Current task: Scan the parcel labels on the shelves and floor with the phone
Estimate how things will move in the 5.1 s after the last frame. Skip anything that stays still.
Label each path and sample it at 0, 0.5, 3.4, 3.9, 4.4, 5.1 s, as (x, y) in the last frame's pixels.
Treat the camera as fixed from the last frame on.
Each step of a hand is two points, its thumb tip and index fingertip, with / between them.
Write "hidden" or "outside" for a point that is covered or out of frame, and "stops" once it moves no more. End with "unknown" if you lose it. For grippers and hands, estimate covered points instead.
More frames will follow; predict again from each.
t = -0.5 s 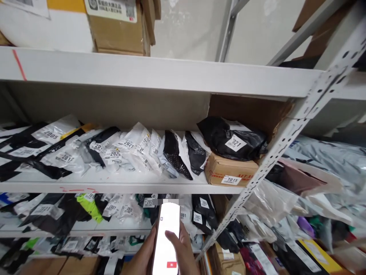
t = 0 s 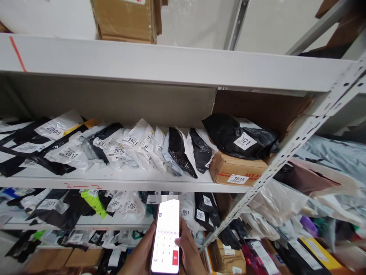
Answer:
smartphone: (167, 236) (167, 237) (195, 156) stops
left hand: (154, 222)/(171, 223) (154, 244)/(162, 216) unknown
right hand: (176, 241)/(174, 216) (177, 250)/(172, 216) (207, 151)/(179, 155) unknown

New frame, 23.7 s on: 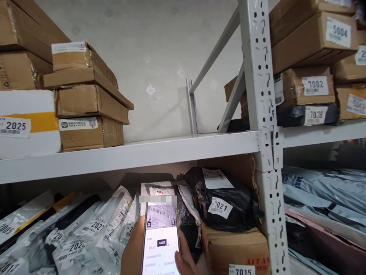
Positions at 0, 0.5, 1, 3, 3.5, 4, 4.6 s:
black and white plastic mailer: (158, 197) (158, 196) hidden (159, 216) (156, 214) (154, 200) (154, 197)

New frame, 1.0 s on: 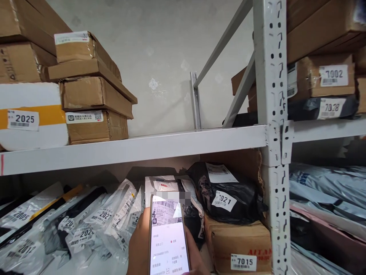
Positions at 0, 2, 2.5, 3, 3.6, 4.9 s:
smartphone: (168, 238) hidden hidden (166, 244) (163, 242) (177, 265)
black and white plastic mailer: hidden (163, 208) (161, 206) (159, 193) (159, 190) (160, 205)

